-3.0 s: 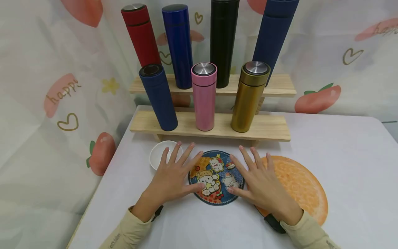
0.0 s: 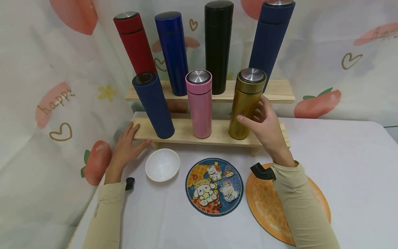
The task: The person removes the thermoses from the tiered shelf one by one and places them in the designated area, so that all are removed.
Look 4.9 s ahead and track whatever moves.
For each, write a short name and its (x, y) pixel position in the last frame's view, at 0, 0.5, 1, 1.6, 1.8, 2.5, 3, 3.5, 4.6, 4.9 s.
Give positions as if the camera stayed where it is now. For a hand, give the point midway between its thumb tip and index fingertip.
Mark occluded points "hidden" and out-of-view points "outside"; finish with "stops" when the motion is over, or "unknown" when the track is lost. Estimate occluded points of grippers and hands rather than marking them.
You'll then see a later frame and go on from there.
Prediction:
gold thermos: (246, 105) (246, 105) (256, 101) (288, 93) (302, 90) (322, 93) (319, 98) (314, 102) (305, 99) (305, 101)
right hand: (251, 104) (250, 106) (259, 102) (291, 95) (303, 93) (323, 95) (322, 98) (317, 101) (309, 100) (318, 99)

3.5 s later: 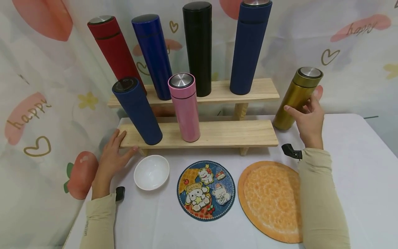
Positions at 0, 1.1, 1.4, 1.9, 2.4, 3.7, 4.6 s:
gold thermos: (297, 99) (284, 96) (287, 101) stops
right hand: (301, 97) (293, 97) (302, 95) (317, 82) (282, 85) (196, 102) (197, 102)

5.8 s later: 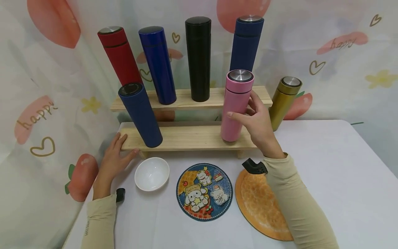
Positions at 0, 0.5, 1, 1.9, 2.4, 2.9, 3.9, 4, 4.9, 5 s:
pink thermos: (236, 107) (260, 104) (279, 104) (311, 111) (309, 106) (305, 105) (300, 104) (300, 104) (298, 104) (295, 103)
right hand: (242, 99) (266, 98) (284, 98) (318, 105) (318, 100) (313, 99) (309, 99) (309, 99) (316, 93) (321, 90)

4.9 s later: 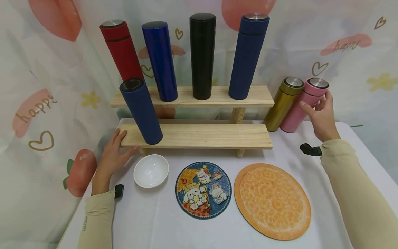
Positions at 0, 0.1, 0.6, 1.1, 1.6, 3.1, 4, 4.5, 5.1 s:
navy thermos with dark lid: (142, 111) (142, 111) (142, 111) (142, 111) (142, 111) (142, 111) (144, 113) (158, 112) (176, 111)
right hand: (318, 94) (323, 92) (335, 82) (291, 85) (244, 91) (160, 103) (150, 107) (166, 106) (183, 105)

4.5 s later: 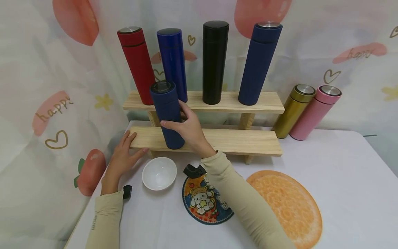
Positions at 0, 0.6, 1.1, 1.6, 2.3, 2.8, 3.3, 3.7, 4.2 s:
navy thermos with dark lid: (169, 116) (186, 114) (204, 112) (222, 112) (253, 109) (272, 110) (289, 110) (302, 113) (316, 120)
right hand: (177, 109) (193, 109) (211, 108) (229, 107) (260, 104) (277, 105) (294, 105) (308, 108) (320, 113)

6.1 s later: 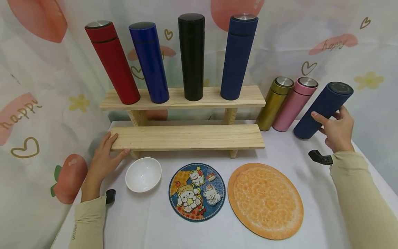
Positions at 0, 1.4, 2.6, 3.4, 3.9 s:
navy thermos with dark lid: (322, 111) (316, 103) (309, 107) stops
right hand: (323, 107) (320, 101) (348, 77) (325, 75) (296, 71)

